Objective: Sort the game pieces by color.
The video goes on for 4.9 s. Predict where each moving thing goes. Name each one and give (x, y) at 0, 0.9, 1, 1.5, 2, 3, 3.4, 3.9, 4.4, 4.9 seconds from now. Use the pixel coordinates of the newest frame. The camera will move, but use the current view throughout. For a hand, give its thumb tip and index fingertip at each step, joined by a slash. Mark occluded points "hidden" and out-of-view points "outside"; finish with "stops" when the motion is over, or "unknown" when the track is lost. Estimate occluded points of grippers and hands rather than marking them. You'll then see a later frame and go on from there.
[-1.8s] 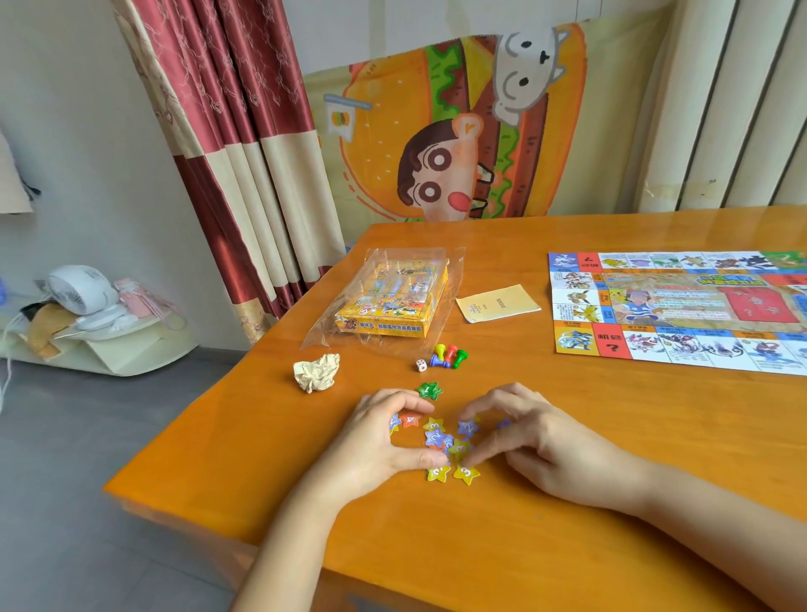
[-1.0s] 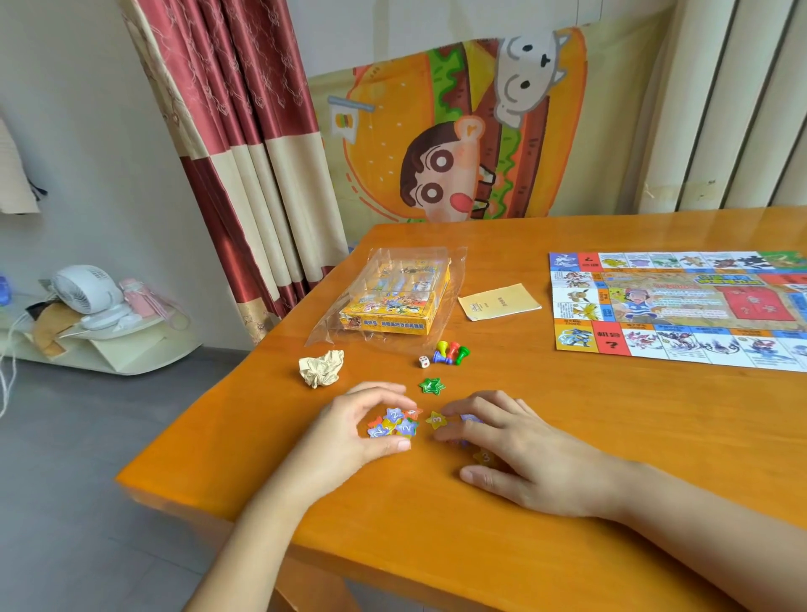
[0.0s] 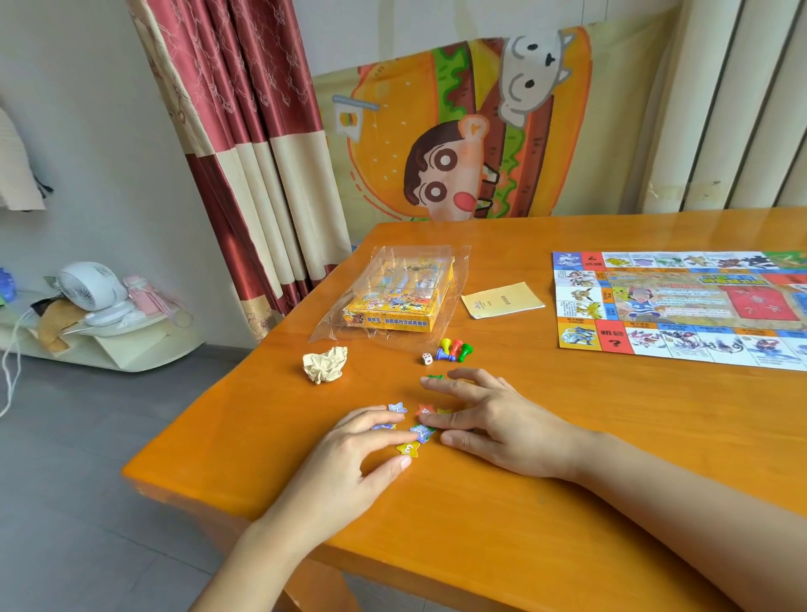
green star token: hidden (432, 438) (431, 434) (435, 413) (434, 392) (428, 384) hidden hidden hidden hidden
left hand: (409, 455)/(424, 429) (416, 425)/(423, 407) (412, 424)/(416, 420) (435, 440)/(443, 408) (444, 432)/(444, 388) (442, 387)/(430, 356) (439, 382)/(432, 368) (478, 415)/(495, 393) (457, 430)/(463, 390) (464, 450)/(486, 422)
right hand: (442, 435)/(413, 417) (433, 442)/(431, 431) (430, 438)/(434, 429) (450, 401)/(447, 406) (453, 368)/(437, 360) (455, 373)/(444, 369) (469, 354)/(460, 358) (520, 407)/(484, 376) (512, 405)/(490, 389) (532, 429)/(488, 442)

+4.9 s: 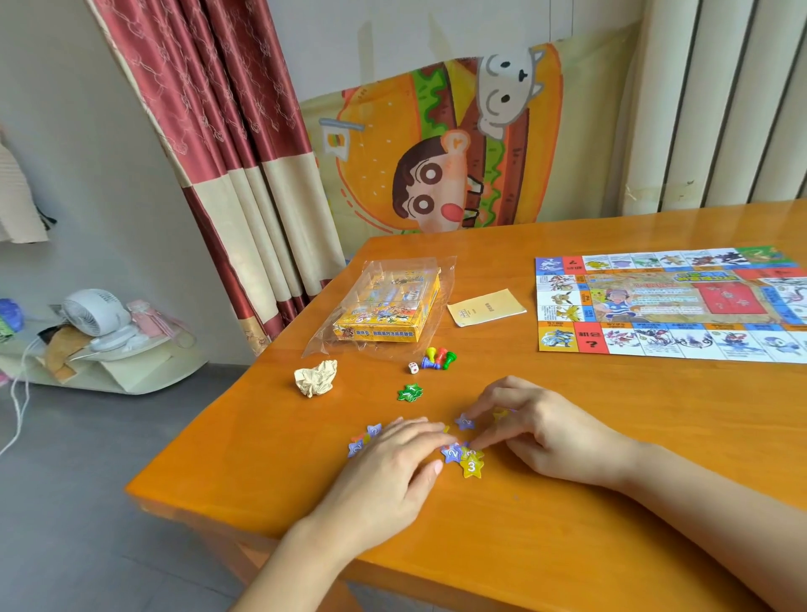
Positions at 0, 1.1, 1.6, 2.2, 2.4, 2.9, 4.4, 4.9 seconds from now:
blue star token: (464, 421) (464, 421) (464, 421) (464, 421) (464, 421) (464, 421) (457, 400) (454, 401)
blue star token: hidden (440, 454) (435, 453) (433, 451) (438, 445) (443, 420) hidden hidden
yellow star token: (472, 466) (482, 448) (492, 440) hidden hidden hidden (503, 441) (503, 441)
left hand: (444, 454)/(465, 426) (449, 473)/(464, 442) (460, 468)/(469, 428) (422, 455)/(441, 421) (426, 463)/(439, 407) (434, 461)/(451, 432) (456, 402)/(451, 380) (447, 413)/(441, 395)
right hand: (510, 431)/(468, 445) (507, 425)/(472, 423) (504, 424)/(467, 431) (480, 452)/(438, 447) (475, 447)/(438, 437) (470, 431)/(441, 409) (462, 401)/(462, 393) (463, 401)/(452, 385)

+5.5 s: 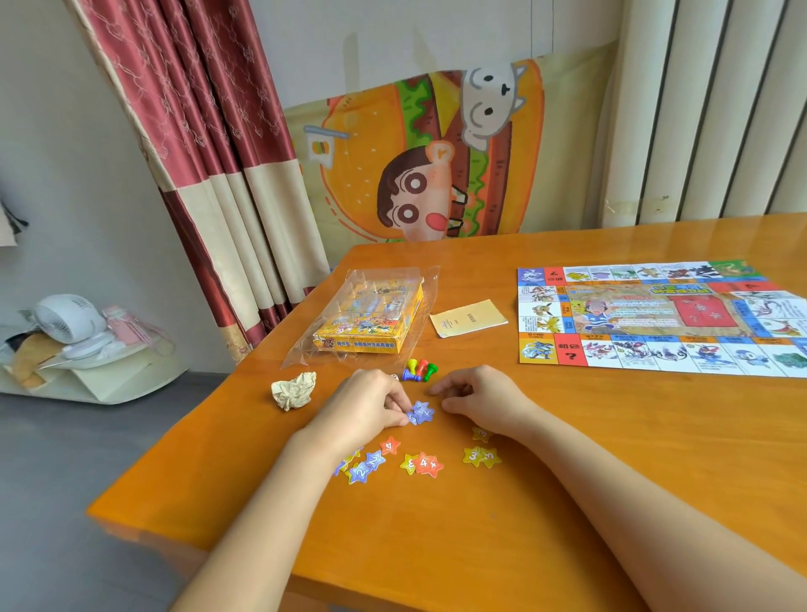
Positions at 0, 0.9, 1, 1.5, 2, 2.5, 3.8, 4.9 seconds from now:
blue star token: (359, 473) (359, 473) (359, 473) (340, 481) (336, 483) hidden (352, 466) (391, 436)
left hand: (411, 420)/(411, 409) (418, 405)/(415, 408) (415, 400)/(414, 405) (329, 448)/(359, 423) (331, 462)/(330, 451) (314, 459)/(322, 446) (360, 423)/(346, 431) (390, 422)/(385, 424)
right hand: (441, 403)/(426, 391) (424, 412)/(420, 406) (423, 411)/(419, 403) (384, 477)/(358, 468) (382, 479)/(362, 467) (339, 484)/(319, 445) (383, 472)/(372, 462) (445, 412)/(421, 412)

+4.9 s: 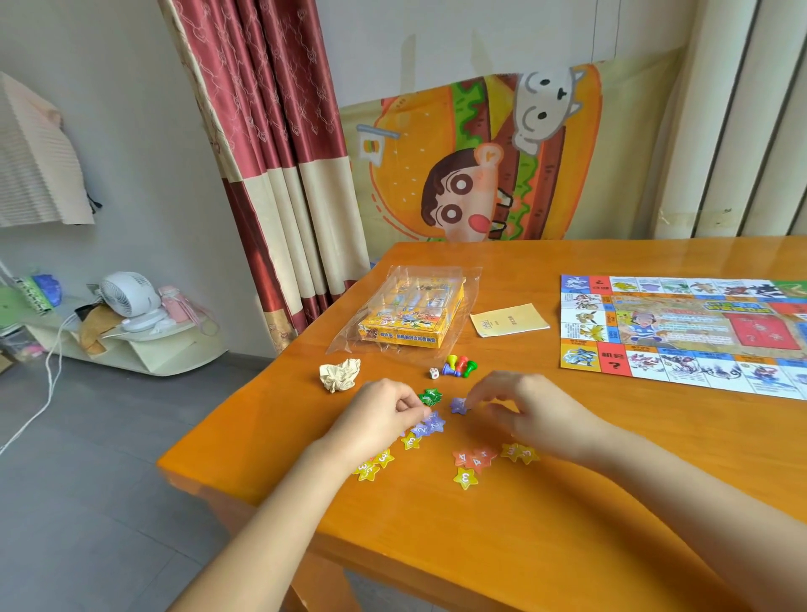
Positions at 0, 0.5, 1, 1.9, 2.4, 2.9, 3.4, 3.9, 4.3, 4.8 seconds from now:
left hand: (431, 412)/(425, 413) (435, 424)/(432, 413) (409, 409)/(426, 398) (460, 418)/(462, 386) (472, 434)/(473, 404) (463, 429)/(465, 403) (458, 426)/(453, 417) (455, 416)/(444, 412) (455, 413)/(441, 410) (457, 409)/(445, 409)
right hand: (486, 406)/(463, 404) (463, 406)/(455, 392) (463, 421)/(457, 394) (462, 415)/(460, 394) (466, 412)/(461, 382) (468, 413)/(460, 394) (475, 416)/(470, 390) (474, 416)/(470, 391) (496, 405)/(488, 388) (477, 407)/(485, 396)

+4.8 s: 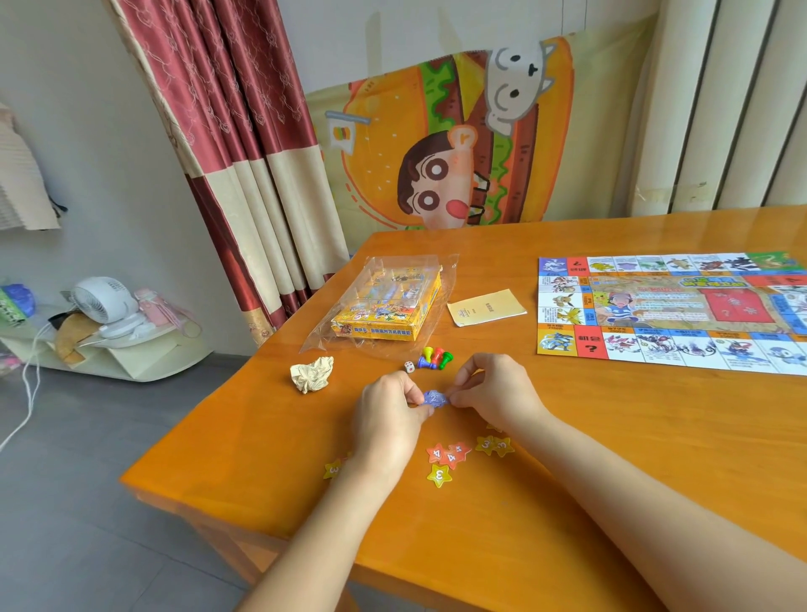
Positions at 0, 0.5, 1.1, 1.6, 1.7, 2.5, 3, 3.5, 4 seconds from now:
yellow star token: (494, 445) (494, 445) (494, 445) (488, 441) (486, 440) (496, 405) (496, 405) (496, 405) (481, 407)
left hand: (432, 404)/(419, 405) (430, 405)/(418, 408) (431, 404)/(418, 407) (358, 457)/(336, 422) (368, 466)/(343, 428) (362, 473)/(368, 431) (374, 477)/(380, 432) (372, 476)/(377, 445) (425, 421)/(436, 410)
right hand: (453, 400)/(459, 389) (470, 393)/(458, 387) (449, 396)/(444, 393) (487, 458)/(472, 424) (486, 450)/(473, 427) (402, 472)/(384, 457) (387, 495)/(367, 464) (415, 458)/(406, 450) (490, 382)/(486, 386)

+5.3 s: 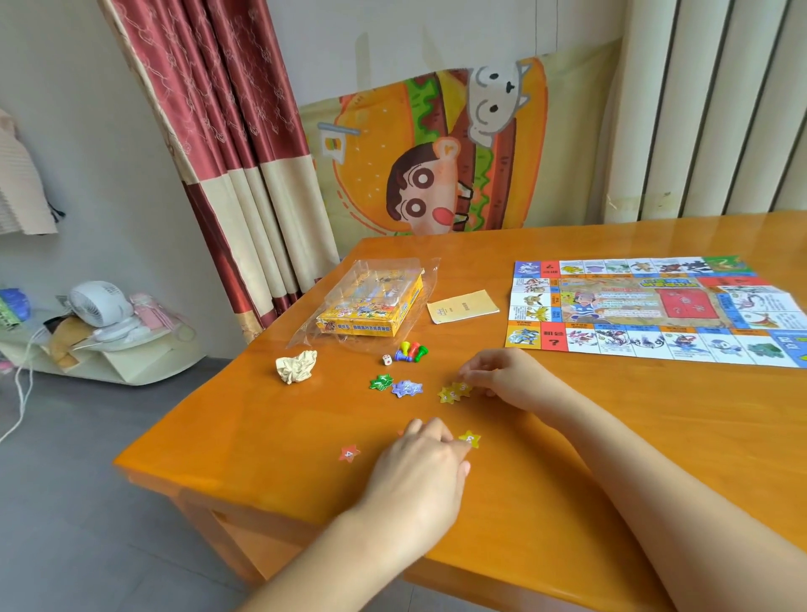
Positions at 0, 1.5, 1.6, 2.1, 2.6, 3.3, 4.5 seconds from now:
yellow star token: (459, 389) (443, 390) (442, 391) (442, 394) (442, 398) hidden (446, 393)
red star token: (420, 435) (420, 435) (420, 435) (420, 435) (416, 458) (502, 402) hidden
left hand: (465, 449)/(472, 429) (444, 400)/(432, 394) (441, 400)/(433, 396) (360, 426)/(367, 417) (394, 454)/(420, 429) (501, 392)/(505, 386) (451, 401)/(460, 384)
right hand: (462, 375)/(457, 379) (451, 406)/(450, 379) (451, 405)/(450, 380) (438, 409)/(424, 407) (456, 440)/(433, 438) (522, 390)/(503, 370) (474, 390)/(457, 388)

